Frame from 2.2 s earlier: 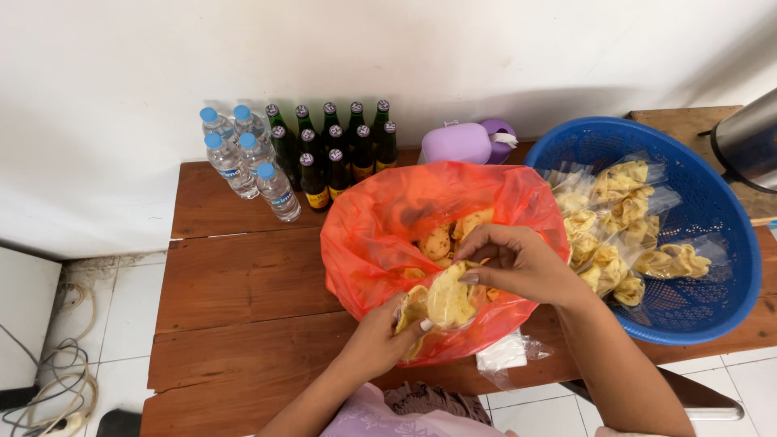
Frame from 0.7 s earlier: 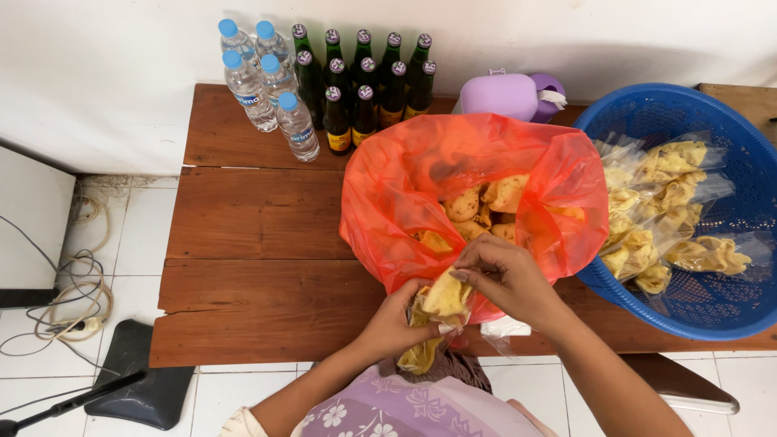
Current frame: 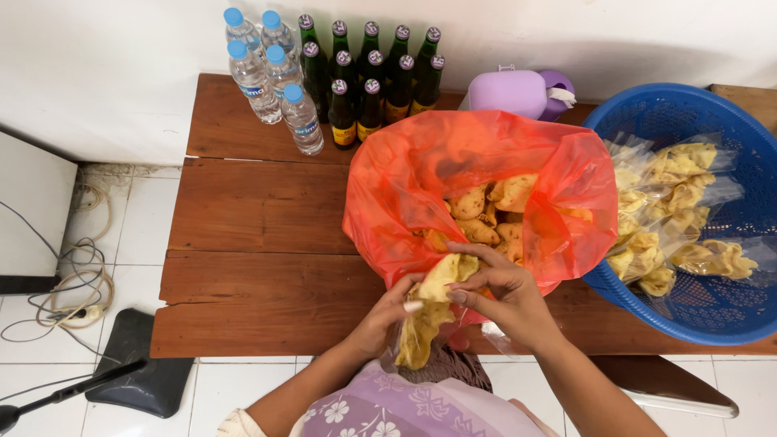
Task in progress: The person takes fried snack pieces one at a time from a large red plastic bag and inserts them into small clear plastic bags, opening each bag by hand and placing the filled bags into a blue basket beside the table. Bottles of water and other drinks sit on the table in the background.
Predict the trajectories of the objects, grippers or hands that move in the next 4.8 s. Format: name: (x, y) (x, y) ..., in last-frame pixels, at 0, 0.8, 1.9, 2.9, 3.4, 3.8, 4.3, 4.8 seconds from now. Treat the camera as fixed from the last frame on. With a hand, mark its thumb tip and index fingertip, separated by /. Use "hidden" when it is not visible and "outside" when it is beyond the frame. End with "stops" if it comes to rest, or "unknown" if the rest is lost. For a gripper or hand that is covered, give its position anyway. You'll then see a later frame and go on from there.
small clear plastic snack bag: (422, 325) (421, 325) (416, 321) (427, 296) (423, 291) (422, 294) (424, 296) (430, 302)
large curled fried snack piece: (446, 278) (431, 304) (430, 299) (429, 267) (429, 277) (427, 280) (431, 283) (435, 289)
left hand: (415, 304)/(432, 282) (423, 272)/(442, 288) (421, 275)/(438, 266) (440, 309)/(420, 240) (445, 317)/(431, 250) (442, 319)/(432, 260) (444, 317)/(435, 262) (447, 324)/(443, 266)
right hand: (458, 298)/(455, 293) (452, 294)/(450, 286) (440, 282)/(437, 278) (429, 275)/(427, 246) (437, 271)/(427, 269) (434, 277)/(428, 272) (440, 286)/(437, 269) (450, 288)/(437, 275)

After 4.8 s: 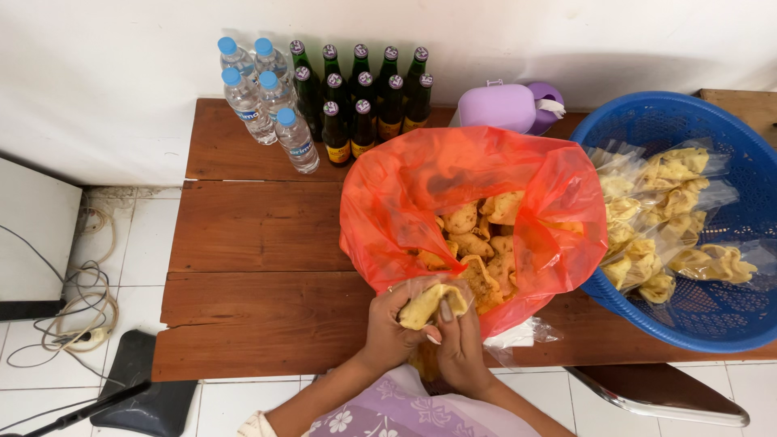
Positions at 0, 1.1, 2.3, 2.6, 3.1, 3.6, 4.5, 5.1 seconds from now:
small clear plastic snack bag: (426, 318) (434, 346) (440, 341) (441, 336) (436, 328) (425, 326) (415, 291) (435, 283)
large curled fried snack piece: (431, 305) (444, 328) (457, 328) (465, 318) (451, 309) (436, 311) (415, 267) (428, 266)
left hand: (443, 340)/(439, 282) (461, 355)/(460, 312) (453, 357)/(461, 307) (440, 319)/(458, 297) (431, 301)/(439, 275) (413, 285)/(439, 284) (425, 317)/(420, 264) (424, 291)/(430, 241)
right hand: (446, 303)/(433, 290) (476, 337)/(459, 324) (487, 311)/(478, 298) (500, 306)/(488, 296) (446, 288)/(464, 282) (459, 292)/(449, 290) (450, 230)/(429, 202) (445, 284)/(426, 244)

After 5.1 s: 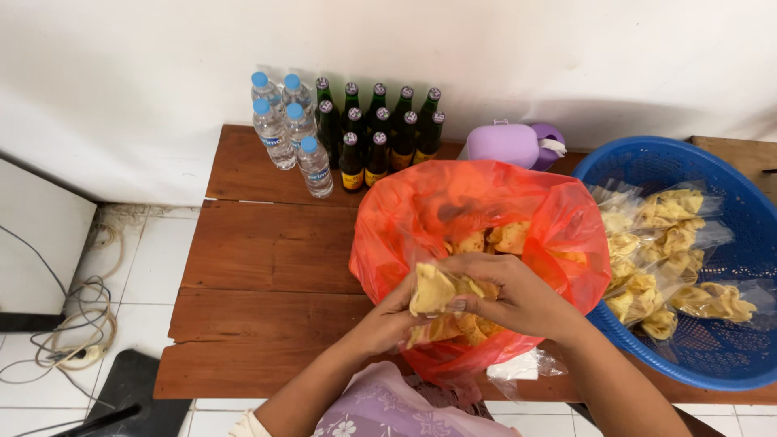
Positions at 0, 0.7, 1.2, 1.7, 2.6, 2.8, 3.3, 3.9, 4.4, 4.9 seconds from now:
small clear plastic snack bag: (443, 306) (446, 298) (441, 346) (445, 357) (441, 314) (441, 311) (429, 305) (433, 307) (437, 314) (437, 317)
large curled fried snack piece: (437, 289) (450, 282) (445, 332) (451, 351) (443, 314) (439, 299) (432, 298) (434, 295) (442, 308) (445, 304)
left hand: (432, 314)/(438, 266) (422, 326)/(445, 261) (427, 363)/(458, 317) (442, 325)/(466, 333) (425, 288)/(440, 255) (443, 310)/(423, 245) (416, 264)/(431, 261) (434, 285)/(431, 254) (435, 272)/(446, 262) (404, 267)/(432, 255)
right hand: (455, 305)/(438, 265) (469, 287)/(465, 253) (470, 328)/(445, 315) (457, 327)/(456, 321) (468, 300)/(474, 305) (471, 282)/(478, 292) (463, 282)/(470, 293) (458, 285)/(453, 278) (465, 281)/(461, 278) (475, 265)/(477, 274)

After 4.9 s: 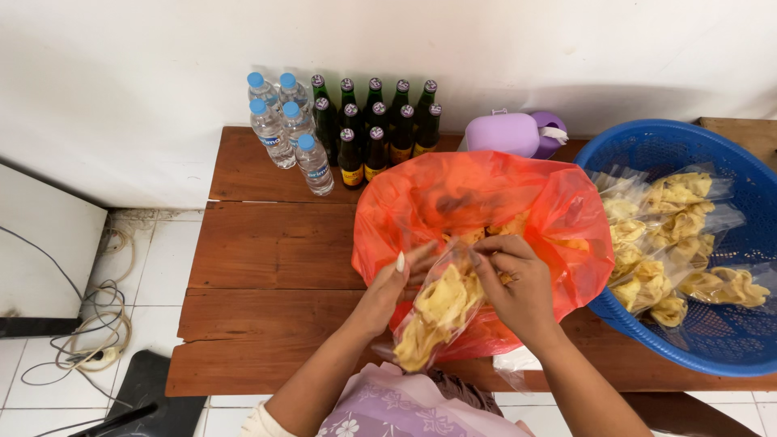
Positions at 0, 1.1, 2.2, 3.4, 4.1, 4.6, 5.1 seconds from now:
small clear plastic snack bag: (438, 310) (452, 310) (499, 290) (556, 287) (710, 314) (610, 195) (624, 224)
left hand: (403, 261)/(432, 248) (441, 304)/(441, 263) (510, 237)/(528, 226) (539, 234)/(557, 228) (530, 255)/(544, 258) (510, 275)/(524, 274) (575, 304)/(556, 227)
right hand: (475, 256)/(477, 266) (467, 262)/(466, 263) (540, 252)/(521, 238) (598, 261)/(589, 252) (753, 258)/(752, 285) (677, 175)/(666, 175) (703, 197)/(682, 186)

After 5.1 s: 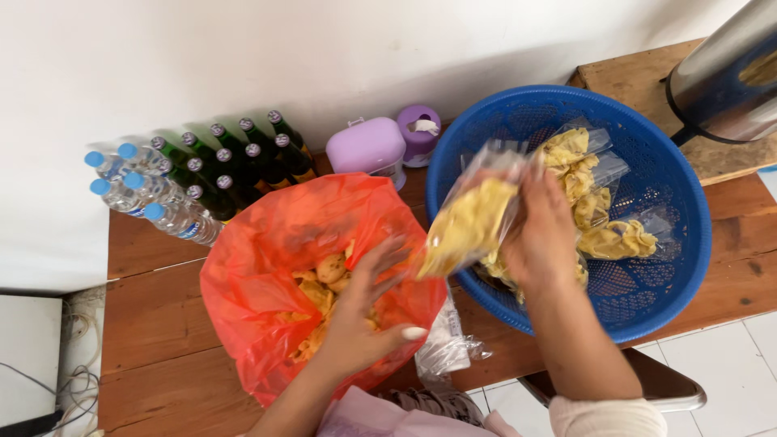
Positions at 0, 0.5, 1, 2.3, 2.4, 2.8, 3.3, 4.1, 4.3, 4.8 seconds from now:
small clear plastic snack bag: (472, 218) (393, 350) (342, 425) (287, 359) (284, 362) (292, 384) (260, 425) (206, 384) (188, 398) (194, 418)
large red plastic bag: (321, 285) (321, 285) (321, 285) (321, 285) (321, 285) (321, 285) (323, 290) (306, 296) (329, 284) (352, 280)
left hand: (416, 325)/(390, 246) (382, 375)/(400, 314) (339, 420)/(377, 367) (259, 354)/(291, 339) (254, 356)/(291, 343) (281, 365)/(308, 345) (263, 405)/(290, 392) (183, 355)/(231, 340) (150, 376)/(215, 349) (141, 417)/(231, 376)
right hand: (535, 175)/(514, 168) (409, 349)/(394, 319) outside/(327, 413) (368, 287)/(364, 279) (384, 274)/(379, 266) (393, 268)/(387, 256) (384, 377)/(376, 329) (303, 309)/(289, 291) (321, 338)/(305, 318) (359, 307)/(370, 284)

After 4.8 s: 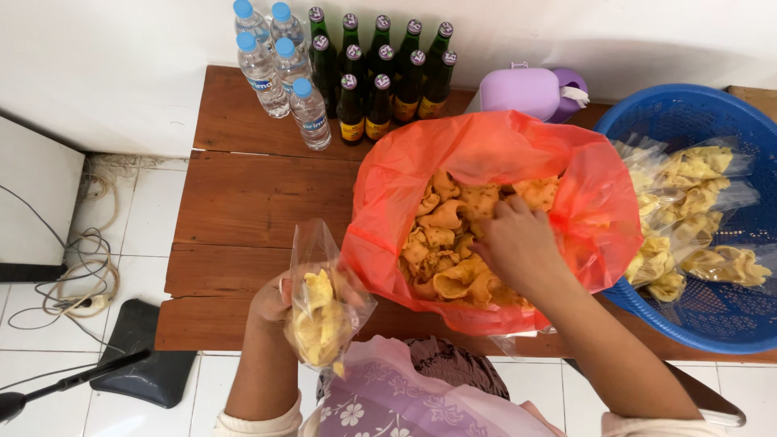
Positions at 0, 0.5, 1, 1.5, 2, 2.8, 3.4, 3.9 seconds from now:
small clear plastic snack bag: (322, 306) (335, 300) (349, 287) (432, 324) (442, 320) (451, 326) (451, 326) (440, 322)
small yellow fried snack piece: hidden hidden (485, 228) (504, 254) (511, 253) (486, 304) (473, 298) (453, 294)
left hand: (281, 290)/(353, 278) (305, 282)/(353, 262) (311, 300)/(360, 263) (416, 323)/(450, 269) (440, 352)/(460, 294) (450, 341)/(460, 289) (441, 300)/(454, 274) (414, 280)/(436, 267)
right hand: (472, 250)/(488, 232) (423, 205)/(409, 170) (495, 238)/(476, 198) (518, 263)/(498, 216) (524, 256)/(502, 221) (515, 313)/(487, 289) (484, 315)/(465, 291) (473, 295)/(465, 276)

